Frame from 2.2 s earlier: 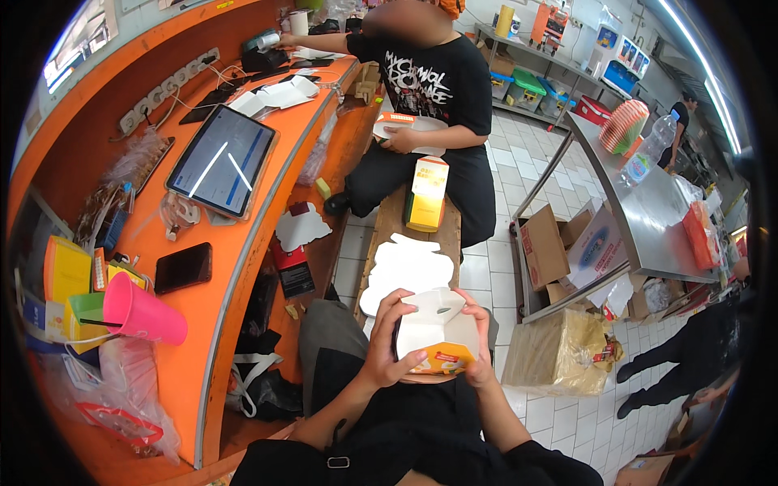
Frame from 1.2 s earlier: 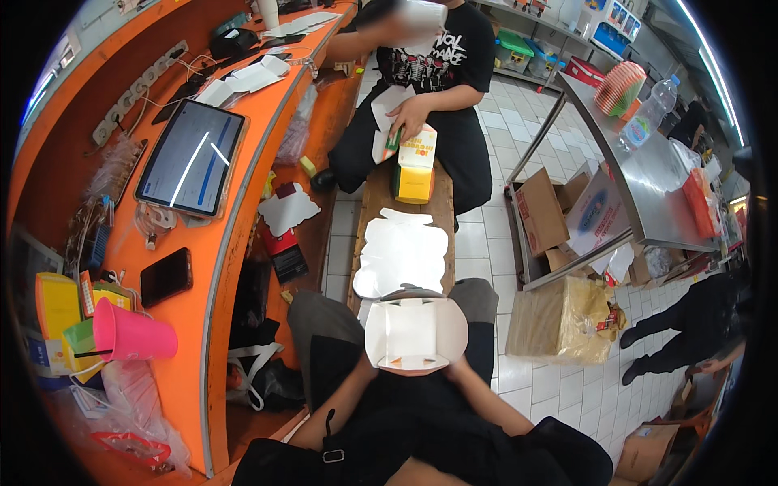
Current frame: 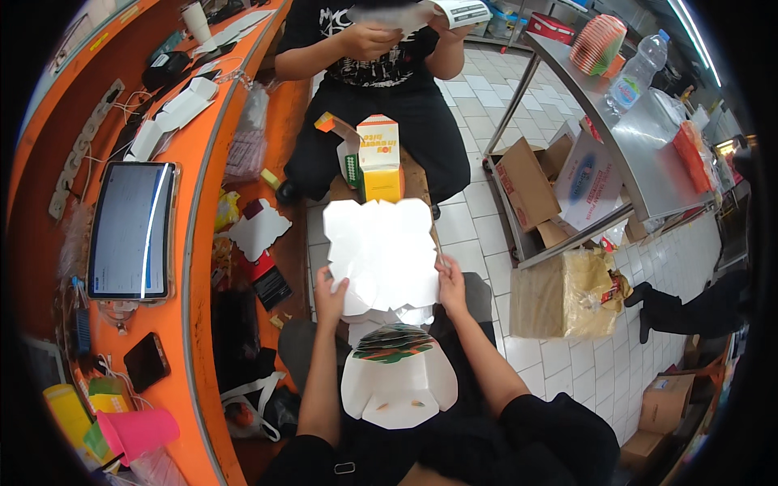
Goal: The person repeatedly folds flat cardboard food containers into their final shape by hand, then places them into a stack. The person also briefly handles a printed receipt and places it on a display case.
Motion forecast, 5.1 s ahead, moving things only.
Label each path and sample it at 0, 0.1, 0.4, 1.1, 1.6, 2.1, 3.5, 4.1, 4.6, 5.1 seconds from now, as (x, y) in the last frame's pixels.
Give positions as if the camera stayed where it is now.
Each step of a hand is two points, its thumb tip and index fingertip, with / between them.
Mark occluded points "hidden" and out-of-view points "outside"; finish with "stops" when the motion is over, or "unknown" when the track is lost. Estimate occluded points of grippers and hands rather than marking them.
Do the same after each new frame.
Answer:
printed cardboard food container: (381, 256) (379, 241) (372, 193) (410, 207) (438, 214) (391, 211) (409, 270) (460, 310) (466, 322) (485, 305)
left hand: (347, 279)/(333, 267) (338, 267)/(322, 254) (314, 242)/(287, 222) (390, 277)/(368, 238) (396, 259)/(392, 249) (386, 230)/(396, 206) (404, 247)/(387, 211) (336, 289)/(398, 223) (406, 264)/(417, 221) (430, 295)/(439, 228)
right hand: (441, 271)/(438, 258) (451, 252)/(447, 237) (492, 209)/(496, 191) (436, 237)/(444, 228) (477, 247)/(490, 235) (435, 251)/(449, 237) (418, 263)/(418, 222) (454, 245)/(457, 224) (460, 255)/(450, 243) (476, 256)/(468, 224)

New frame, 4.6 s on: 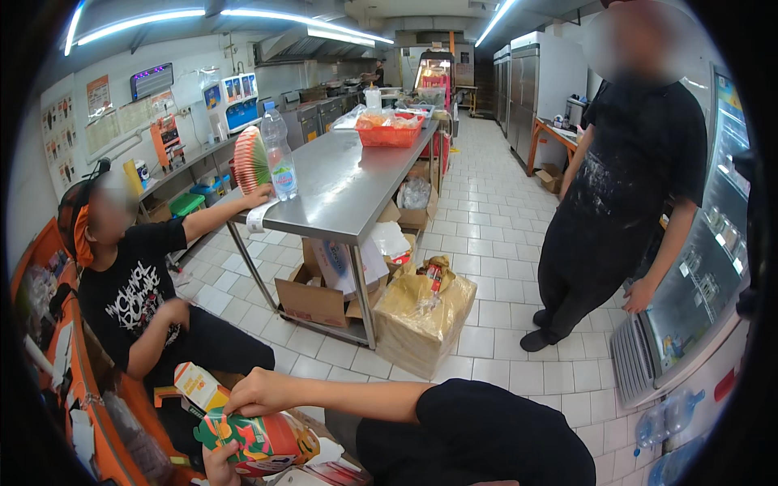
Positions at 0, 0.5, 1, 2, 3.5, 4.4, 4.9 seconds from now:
printed cardboard food container: (258, 442) (233, 429) (183, 417) (168, 455) (191, 453) (199, 462) (209, 465)
left hand: (234, 441)/(220, 415) (248, 445)/(221, 410) (158, 449)/(175, 414) (204, 461)/(185, 443) (203, 479)/(181, 449) (210, 446)/(189, 426) (229, 467)/(218, 437)
right hand: (245, 412)/(230, 412) (245, 406)/(226, 395) (252, 462)/(239, 461) (202, 455)/(173, 454) (242, 472)/(182, 386) (221, 460)/(179, 452) (219, 443)/(179, 432)

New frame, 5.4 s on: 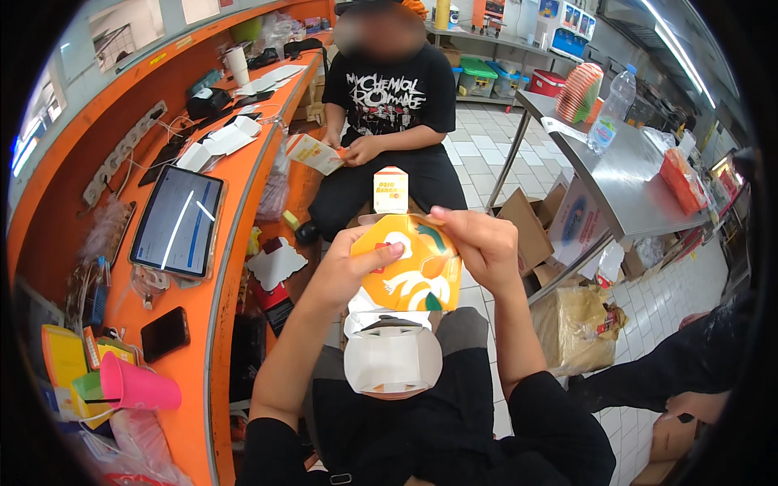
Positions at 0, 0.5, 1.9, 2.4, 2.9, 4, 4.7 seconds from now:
printed cardboard food container: (404, 264) (401, 265) (404, 362) (397, 358) stops
printed cardboard food container: (387, 297) (387, 297) (387, 297) (387, 297) (387, 297) (385, 274) (370, 207)
left hand: (402, 255)/(405, 235) (410, 248)/(413, 230) (390, 397)/(379, 319) (384, 399)/(377, 322) (350, 365)/(369, 330) (350, 294)/(339, 286) (350, 253)/(332, 248)
right hand: (448, 227)/(435, 213) (454, 261)/(438, 233) (437, 391)/(423, 354) (420, 391)/(418, 347) (459, 385)/(439, 329) (438, 288)/(426, 274) (401, 274)/(402, 254)

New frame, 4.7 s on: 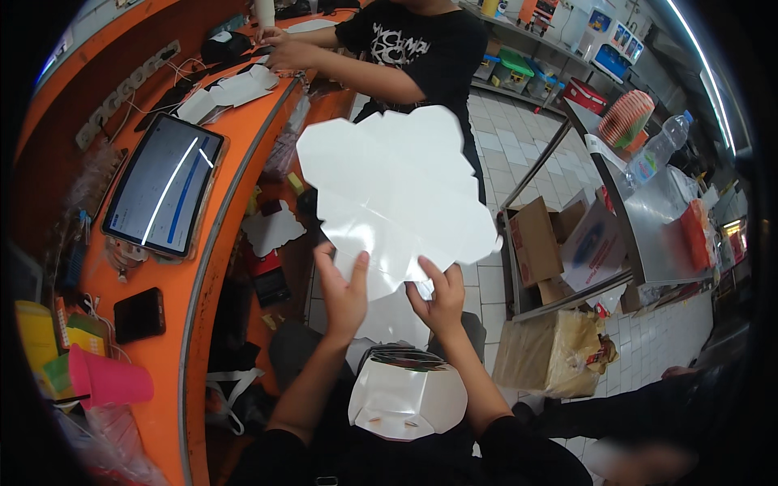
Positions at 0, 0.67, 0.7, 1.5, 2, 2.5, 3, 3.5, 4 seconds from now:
printed cardboard food container: (395, 198) (388, 300) (388, 300) (385, 291) (393, 294) (410, 256) (453, 252) (426, 248) (441, 235)
left hand: (364, 252)/(343, 241) (350, 314)/(332, 304) (350, 315)/(332, 307) (367, 328)/(340, 309) (346, 303)/(330, 288) (345, 270)/(332, 262) (369, 277)/(358, 259) (334, 212)/(436, 211) (423, 330)/(440, 251)
right hand: (416, 281)/(423, 260) (412, 331)/(430, 325) (412, 331)/(431, 325) (434, 311)/(455, 302) (416, 313)/(423, 306) (457, 280)/(457, 257) (479, 282)/(497, 279) (442, 311)/(445, 285) (423, 285)/(429, 241)

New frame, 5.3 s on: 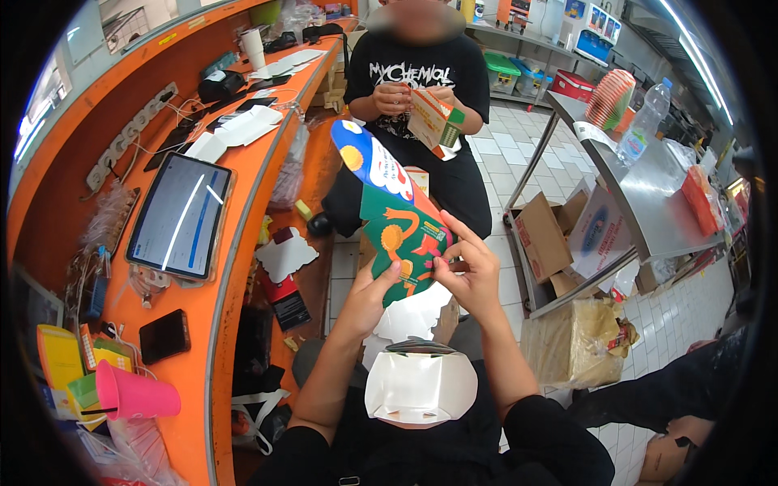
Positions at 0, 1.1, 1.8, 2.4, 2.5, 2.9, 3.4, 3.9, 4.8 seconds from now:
printed cardboard food container: (399, 222) (400, 270) (410, 287) (415, 288) (418, 288) (423, 282) (395, 250) stops
left hand: (398, 261)/(409, 246) (406, 271)/(403, 248) (414, 309)/(416, 271) (426, 310)/(428, 272) (431, 311)/(426, 270) (338, 275)/(427, 248) (386, 281)/(398, 242) (409, 274)/(407, 243) (327, 299)/(385, 240)
right hand: (430, 264)/(440, 263) (417, 281)/(410, 248) (449, 253)/(439, 235) (461, 281)/(446, 264) (465, 271)/(454, 245) (459, 288)/(460, 264) (436, 305)/(428, 305) (419, 280)/(414, 249) (441, 290)/(437, 288)

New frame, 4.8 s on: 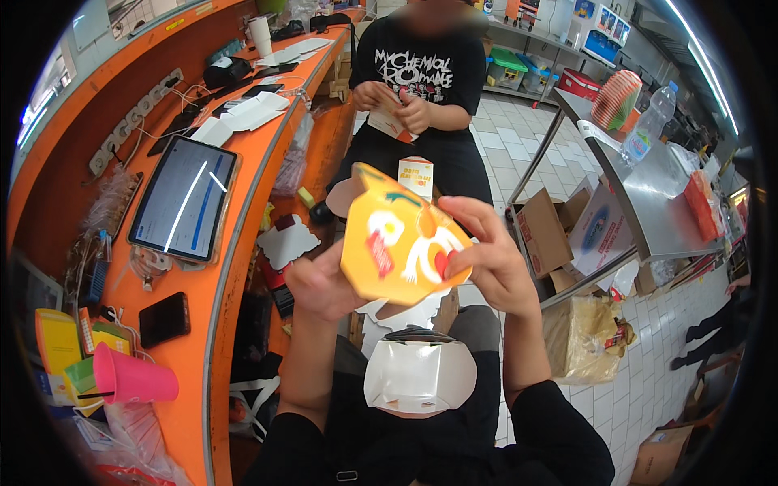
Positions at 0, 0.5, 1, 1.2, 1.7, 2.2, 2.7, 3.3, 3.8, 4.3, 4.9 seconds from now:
printed cardboard food container: (401, 239) (389, 239) (408, 256) (411, 247) (412, 254) (394, 255) (415, 255) (416, 278) (425, 281) (457, 301) (436, 355)
left hand: (332, 279)/(390, 223) (397, 272)/(400, 260) (403, 289)/(420, 263) (398, 282)/(413, 254) (395, 278)/(387, 242) (394, 286)/(406, 261) (390, 296)/(415, 229) (419, 275)/(424, 237) (429, 285)/(433, 244) (461, 306)/(471, 275) (385, 408)/(379, 332)
right hand: (445, 275)/(441, 273) (426, 274)/(437, 269) (447, 293)/(460, 199) (440, 290)/(478, 196) (433, 320)/(479, 220) (426, 294)/(431, 247) (465, 231)/(454, 210) (463, 268)/(449, 250) (464, 269)/(467, 206) (469, 321)/(476, 199) (434, 394)/(473, 321)

